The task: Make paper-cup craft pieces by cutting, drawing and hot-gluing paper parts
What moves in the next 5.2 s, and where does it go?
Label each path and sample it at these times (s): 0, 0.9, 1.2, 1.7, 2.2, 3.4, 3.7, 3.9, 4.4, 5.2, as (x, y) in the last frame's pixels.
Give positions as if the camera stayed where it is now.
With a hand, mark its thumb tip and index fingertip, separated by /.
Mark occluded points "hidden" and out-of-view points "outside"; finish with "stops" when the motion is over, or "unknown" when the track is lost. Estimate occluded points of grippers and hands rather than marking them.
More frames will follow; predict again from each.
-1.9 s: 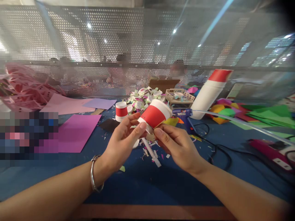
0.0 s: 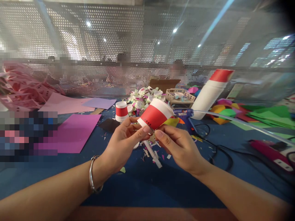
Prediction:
left hand: (150, 126)/(147, 120) (151, 127)/(144, 120) (152, 129)/(144, 120) (153, 130)/(145, 120) (150, 126)/(145, 119) (151, 129)/(146, 125) (151, 129)/(146, 123) (151, 130)/(145, 125) (153, 130)/(145, 123) (158, 134)/(147, 127)

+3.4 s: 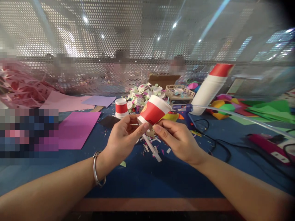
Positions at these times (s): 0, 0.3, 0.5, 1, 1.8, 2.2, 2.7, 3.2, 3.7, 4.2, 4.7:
left hand: (151, 124)/(146, 120) (151, 124)/(146, 119) (151, 124)/(145, 120) (152, 124)/(145, 118) (157, 128)/(147, 122) (157, 130)/(148, 122) (157, 129)/(154, 127) (154, 129)/(154, 135) (151, 132)/(150, 144) (156, 131)/(151, 125) (153, 131)/(143, 121)
right hand: (154, 127)/(161, 138) (154, 127)/(162, 138) (154, 127)/(162, 138) (155, 125)/(162, 138) (155, 127)/(159, 137) (155, 127)/(156, 135) (155, 128)/(154, 135) (154, 130)/(154, 136) (156, 131)/(156, 138) (155, 130)/(156, 135) (155, 131)/(154, 135)

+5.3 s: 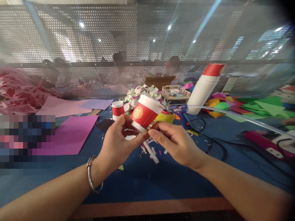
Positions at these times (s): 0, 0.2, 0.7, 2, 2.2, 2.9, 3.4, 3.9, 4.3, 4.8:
red and white paper cup: (147, 112) (147, 112) (150, 112) (143, 121) stops
white paper cup base: hidden hidden hidden (132, 120) (134, 122) (149, 133) (151, 139) (138, 124) stops
small metal cutter: hidden hidden hidden hidden hidden (159, 124) (161, 128) (154, 122) (148, 129) (147, 131)
left hand: (151, 133)/(139, 125) (148, 129)/(141, 121) (147, 129)/(144, 121) (138, 125)/(134, 116) (139, 127)/(133, 115) (152, 143)/(146, 119) (147, 129)/(156, 135) (142, 130)/(141, 117) (142, 129)/(142, 116) (141, 130)/(144, 116)
right hand: (150, 132)/(151, 140) (150, 131)/(151, 139) (149, 133)/(154, 139) (152, 123)/(155, 131) (150, 126)/(154, 132) (150, 127)/(152, 128) (150, 128)/(151, 130) (153, 126)/(151, 126) (146, 133)/(147, 134) (146, 134)/(149, 138)

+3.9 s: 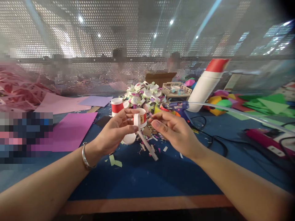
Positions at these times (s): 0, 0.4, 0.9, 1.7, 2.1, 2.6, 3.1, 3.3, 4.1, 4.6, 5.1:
white paper cup base: (137, 121) (136, 120) (136, 121) (137, 121) (137, 122) (136, 123) (136, 128) (143, 137) (144, 144) (146, 146) (138, 129)
small metal cutter: (153, 118) (147, 126) (146, 127) (151, 125) (151, 125) (149, 127) (153, 120) (158, 126) (157, 125) (158, 124) (154, 124)
left hand: (141, 127)/(140, 113) (141, 126)/(141, 112) (140, 127)/(143, 113) (142, 128)/(141, 114) (141, 130)/(144, 116) (136, 132)/(144, 118) (138, 127)/(143, 122) (143, 127)/(149, 133) (150, 140)/(149, 145) (155, 144)/(153, 148) (143, 128)/(143, 128)
right hand: (152, 123)/(150, 123) (145, 130)/(146, 132) (145, 131)/(148, 135) (148, 127)/(150, 134) (149, 127)/(152, 135) (148, 130)/(153, 137) (150, 126)/(154, 130) (146, 134)/(151, 128) (148, 134)/(153, 135) (152, 133)/(156, 136) (148, 129)/(149, 128)

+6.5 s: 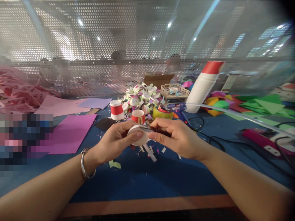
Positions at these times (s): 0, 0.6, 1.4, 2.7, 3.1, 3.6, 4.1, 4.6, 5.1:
white paper cup base: (138, 135) (136, 137) (137, 139) (135, 135) (137, 137) (136, 138) (133, 136) (139, 144) (136, 137)
small metal cutter: (152, 129) (151, 130) (153, 130) (150, 129) (150, 129) (150, 128) (152, 124) (155, 130) (157, 126)
left hand: (145, 133)/(144, 138) (144, 134)/(142, 142) (145, 135)/(143, 140) (145, 131)/(144, 135) (146, 134)/(142, 139) (146, 134)/(141, 140) (143, 130)/(139, 140) (149, 137)/(145, 146) (145, 130)/(144, 138)
right hand: (148, 136)/(152, 137) (148, 135)/(152, 138) (148, 136)/(154, 139) (146, 136)/(149, 136) (147, 136)/(151, 139) (148, 133)/(152, 139) (149, 129)/(151, 132) (146, 134)/(149, 138) (148, 127)/(152, 130)

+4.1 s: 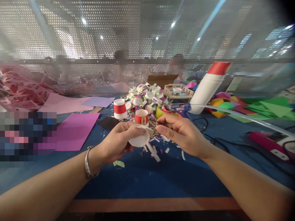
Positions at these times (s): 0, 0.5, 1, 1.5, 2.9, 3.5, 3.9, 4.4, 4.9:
white paper cup base: (139, 136) (145, 144) (141, 136) (143, 140) (148, 136) (141, 123) (141, 121) (141, 123) (142, 125)
small metal cutter: (158, 124) (161, 130) (163, 126) (158, 128) (164, 127) (157, 122) (151, 128) (151, 130) (154, 128)
left hand: (149, 130)/(144, 140) (154, 137)/(150, 146) (151, 130)/(149, 137) (151, 138)/(148, 144) (151, 140)/(155, 129) (147, 133)/(147, 114) (148, 134)/(146, 113) (144, 132)/(147, 113) (147, 135)/(146, 115)
right hand: (156, 129)/(157, 131) (152, 134)/(155, 138) (153, 127)/(157, 130) (150, 132)/(150, 133) (154, 130)/(156, 130) (156, 128)/(154, 126) (152, 134)/(152, 134) (151, 133)/(152, 136) (153, 133)/(155, 136)

